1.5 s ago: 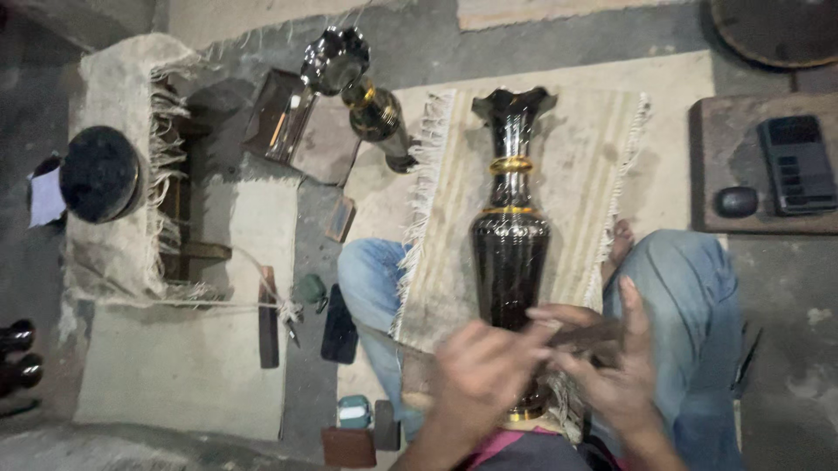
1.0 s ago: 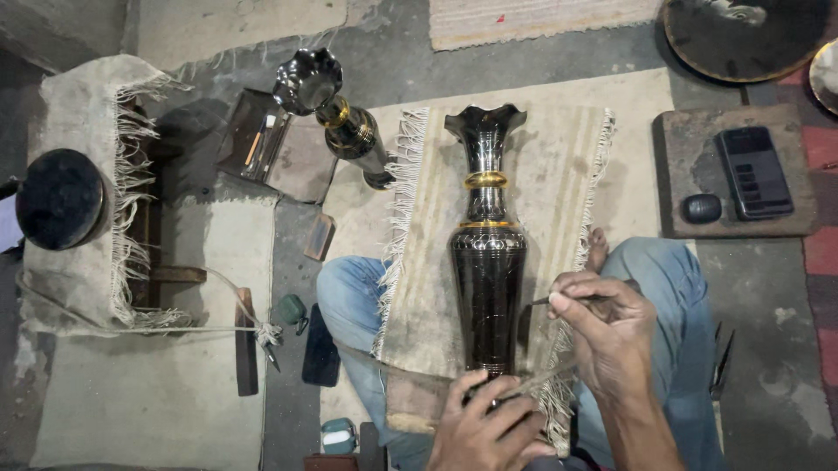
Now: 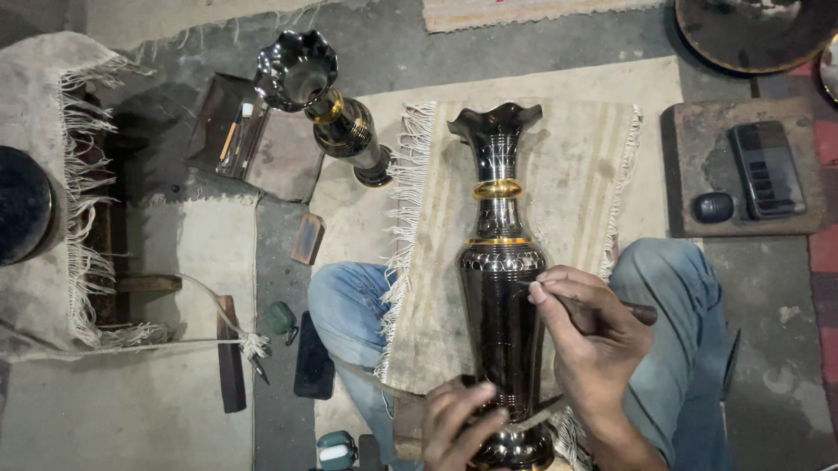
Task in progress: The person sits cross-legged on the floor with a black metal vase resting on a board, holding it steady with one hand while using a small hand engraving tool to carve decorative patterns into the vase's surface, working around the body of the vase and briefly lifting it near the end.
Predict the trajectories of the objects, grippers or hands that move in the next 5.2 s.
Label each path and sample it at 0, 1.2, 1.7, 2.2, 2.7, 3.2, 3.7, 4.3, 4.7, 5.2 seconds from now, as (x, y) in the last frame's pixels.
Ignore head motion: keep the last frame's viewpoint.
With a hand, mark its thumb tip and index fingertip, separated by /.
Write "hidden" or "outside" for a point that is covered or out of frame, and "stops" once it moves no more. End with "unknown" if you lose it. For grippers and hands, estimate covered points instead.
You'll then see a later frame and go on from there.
dark-handled engraving tool: (594, 302) (590, 304) (591, 307) (592, 310) (592, 315) (589, 320) (589, 320) (580, 307) stops
left hand: (512, 444)/(500, 408) (494, 442)/(472, 365) (493, 439)/(473, 366) (496, 442)/(474, 366) (496, 438)/(475, 365) (497, 438)/(473, 362) (491, 440)/(467, 356) (486, 438)/(462, 354) stops
right hand: (537, 291)/(549, 284) (534, 295)/(543, 288) (536, 298)/(545, 290) (536, 301)/(546, 295) (534, 309)/(544, 302) (532, 313)/(541, 309) (539, 334)/(547, 324) (526, 323)/(531, 315) stops

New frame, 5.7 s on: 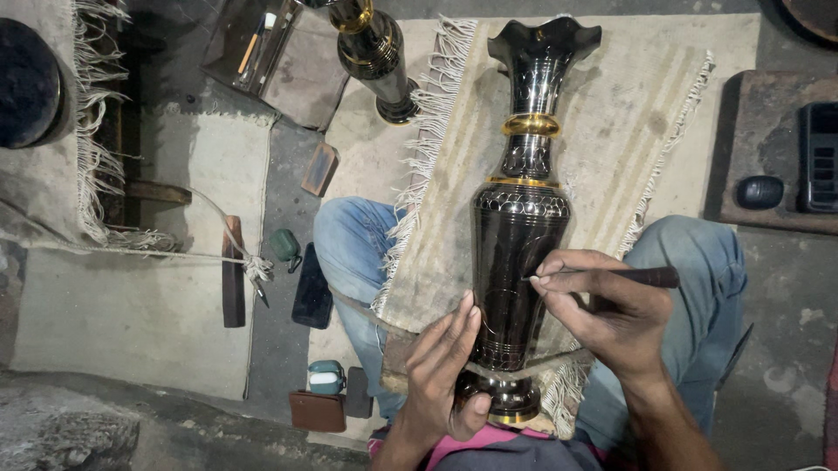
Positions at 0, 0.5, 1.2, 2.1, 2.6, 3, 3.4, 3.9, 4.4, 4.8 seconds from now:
black metal vase with gold bands: (520, 222) (521, 222) (520, 221) (521, 222) (520, 223) (520, 223) (518, 218) (525, 210) (529, 207) (533, 219)
dark-handled engraving tool: (602, 277) (602, 279) (601, 280) (601, 283) (599, 285) (601, 282) (622, 278) (616, 289) (622, 282) (620, 264)
left hand: (481, 388)/(470, 305) (480, 386)/(469, 305) (479, 386)/(469, 305) (479, 387)/(469, 305) (480, 389)/(470, 307) (480, 389)/(469, 307) (551, 325)/(458, 231) (541, 302)/(453, 211) (552, 318)/(462, 224) (546, 323)/(464, 233)
right hand: (540, 291)/(550, 281) (539, 294)/(548, 282) (538, 297)/(546, 288) (543, 302)/(550, 294) (548, 307)/(551, 300) (557, 311)/(561, 305) (576, 301)/(589, 292) (570, 299)/(583, 289) (574, 282)/(591, 274) (564, 253)/(579, 245)

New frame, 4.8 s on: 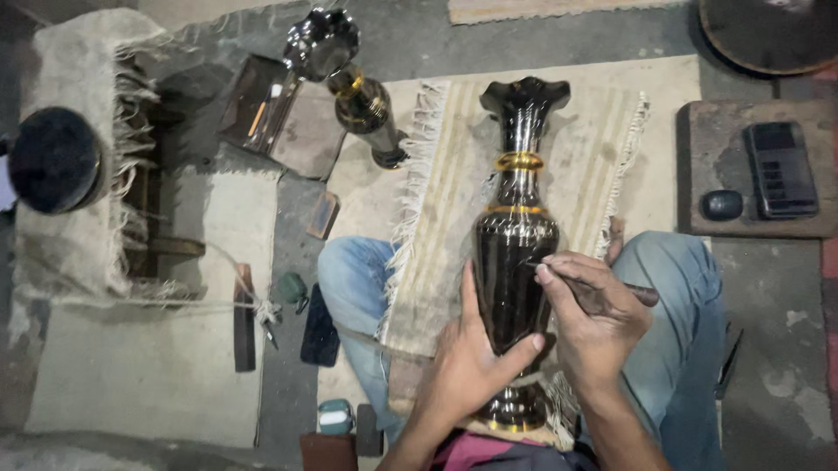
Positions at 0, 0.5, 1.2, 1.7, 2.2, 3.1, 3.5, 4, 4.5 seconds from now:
black metal vase with gold bands: (516, 247) (523, 265) (528, 263) (530, 263) (531, 263) (531, 262) (529, 260) stops
dark-handled engraving tool: (596, 281) (608, 292) (614, 295) (612, 300) (609, 304) (604, 311) (605, 321) (599, 307) (599, 311)
left hand: (537, 342)/(455, 265) (488, 350)/(475, 308) (491, 349)/(484, 306) (493, 349)/(484, 305) (494, 348)/(486, 305) (493, 346)/(485, 303) (489, 347)/(482, 303) stops
right hand: (546, 276)/(558, 267) (555, 276)/(567, 275) (560, 278)/(573, 273) (557, 284)/(569, 281) (556, 291)/(566, 286) (549, 303)/(559, 298) (552, 321)/(561, 311) (544, 316)/(549, 305) (543, 319)/(549, 310)

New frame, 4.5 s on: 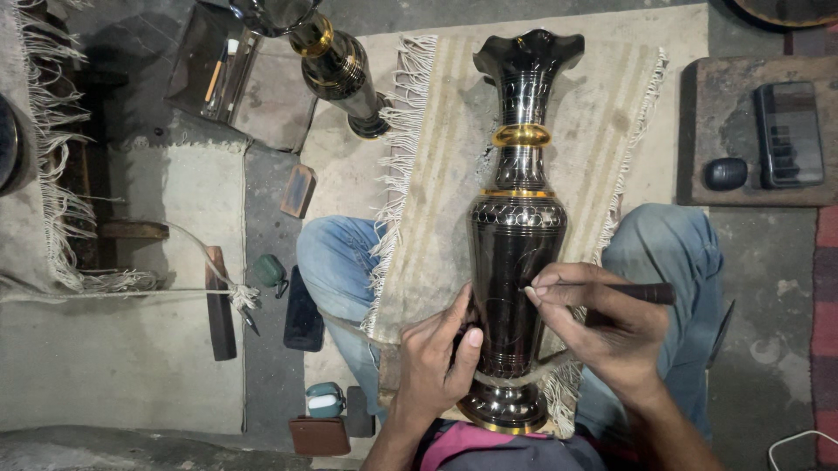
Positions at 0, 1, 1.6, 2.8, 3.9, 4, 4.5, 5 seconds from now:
black metal vase with gold bands: (519, 233) (519, 232) (519, 233) (517, 230) (500, 221) (501, 220) (514, 236) (520, 248)
dark-handled engraving tool: (600, 290) (600, 293) (602, 299) (596, 294) (592, 285) (593, 281) (611, 259) (621, 278)
left hand: (476, 327)/(467, 282) (476, 325)/(470, 280) (478, 325)/(469, 280) (486, 332)/(465, 274) (522, 320)/(447, 239) (521, 321)/(435, 244) (510, 332)/(459, 261) (466, 340)/(469, 317)
right hand: (539, 299)/(546, 290) (540, 304)/(550, 300) (542, 313)/(551, 308) (555, 318)/(567, 315) (543, 292)/(553, 284) (543, 288)/(554, 279) (552, 252)/(564, 244) (561, 262)/(575, 260)

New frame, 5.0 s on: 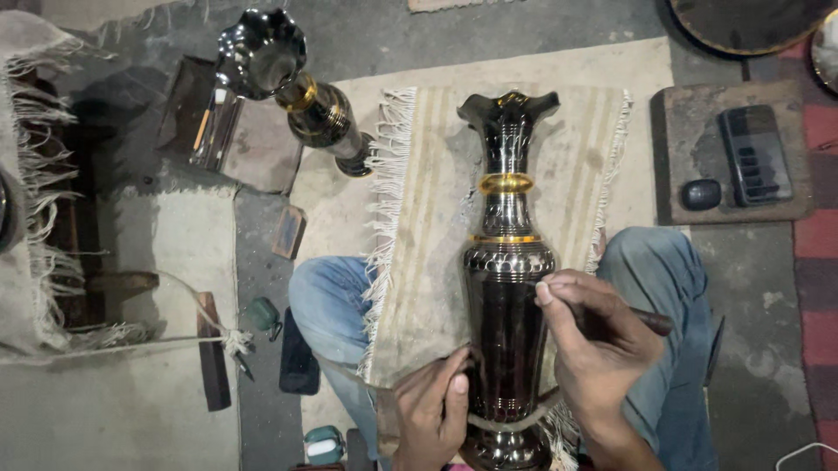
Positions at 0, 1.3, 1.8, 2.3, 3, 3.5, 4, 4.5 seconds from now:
dark-handled engraving tool: (605, 305) (602, 313) (601, 318) (591, 331) stops
left hand: (461, 373)/(462, 350) (473, 369)/(470, 340) stops
right hand: (547, 292)/(560, 289) (544, 300)/(556, 298) (543, 308)/(553, 303) (539, 325)/(551, 322) (535, 328)/(543, 320) (535, 330)/(541, 320) (535, 330)/(546, 329) (539, 339)/(549, 340)

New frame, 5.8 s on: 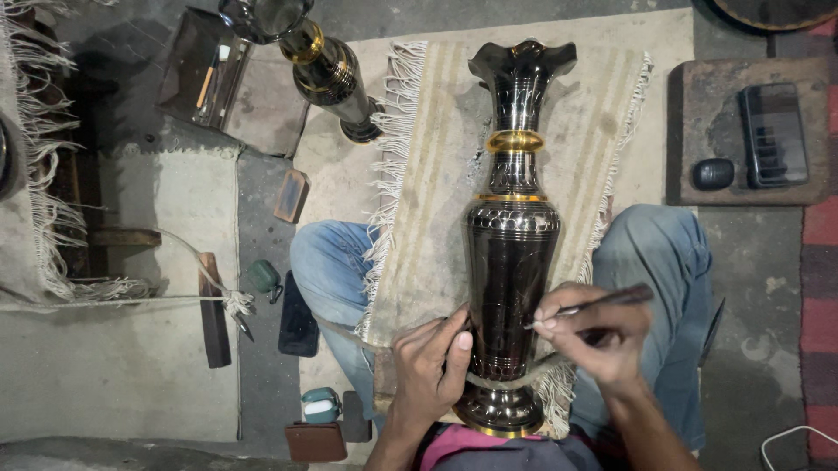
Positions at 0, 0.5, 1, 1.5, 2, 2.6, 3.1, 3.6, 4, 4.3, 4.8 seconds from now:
black metal vase with gold bands: (512, 238) (499, 229) (501, 222) (509, 237) (511, 252) (511, 252) (511, 250) (511, 249) (514, 249) stops
dark-handled engraving tool: (591, 306) (614, 294) (598, 285) (605, 263) (605, 285) (605, 288) (603, 289) (600, 293) (598, 298) stops
left hand: (464, 332)/(466, 306) (528, 318)/(441, 237) (524, 315)/(436, 237) (460, 318)/(457, 281) (454, 337)/(458, 316) (456, 337)/(460, 316) (457, 334)/(460, 314) (456, 333)/(460, 312) stops
right hand: (546, 329)/(553, 326) (579, 309)/(587, 304) (554, 292)/(569, 285) (548, 250)/(562, 243) (548, 270)/(561, 267) (546, 272)/(559, 271) (544, 276)/(556, 276) (540, 279)/(552, 281) (540, 285)/(550, 285) (537, 295)/(550, 296) (539, 306)/(554, 305)

